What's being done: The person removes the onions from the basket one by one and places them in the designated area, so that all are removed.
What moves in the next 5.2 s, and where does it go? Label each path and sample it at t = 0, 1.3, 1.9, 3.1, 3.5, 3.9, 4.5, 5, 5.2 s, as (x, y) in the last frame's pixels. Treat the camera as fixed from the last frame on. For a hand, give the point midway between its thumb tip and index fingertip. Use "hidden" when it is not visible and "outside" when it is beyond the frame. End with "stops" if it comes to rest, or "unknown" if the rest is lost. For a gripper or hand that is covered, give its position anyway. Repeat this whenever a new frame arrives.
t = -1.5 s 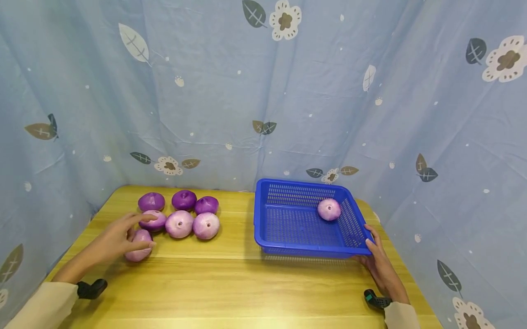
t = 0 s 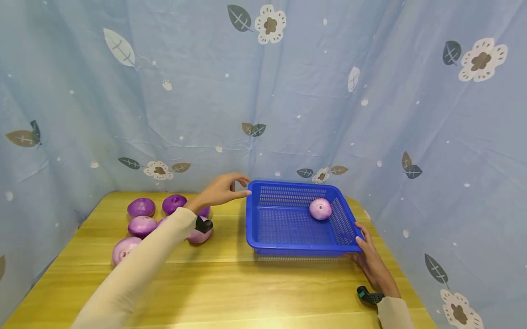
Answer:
pale purple onion: (320, 209) (320, 209) (320, 209) (325, 216) (325, 217) (322, 210) (310, 198) (307, 197) (304, 199)
left hand: (249, 189) (310, 198) (311, 206) (324, 212) (325, 215) (323, 208) (312, 197) (309, 196) (306, 198)

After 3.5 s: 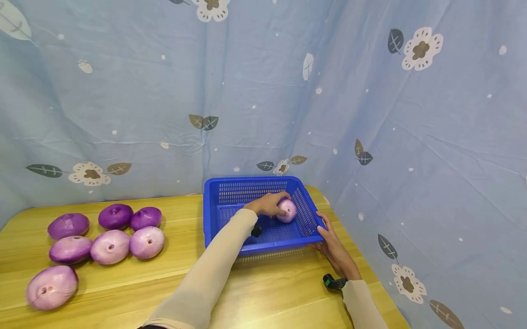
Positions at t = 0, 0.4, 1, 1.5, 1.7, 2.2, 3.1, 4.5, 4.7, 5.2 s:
pale purple onion: (287, 210) (283, 204) (270, 194) (266, 193) (263, 196) (246, 198) (209, 201) (137, 249) (129, 255) (112, 266)
left hand: (287, 208) (284, 202) (272, 193) (268, 192) (265, 195) (248, 198) (209, 201) (135, 248) (128, 255) (115, 267)

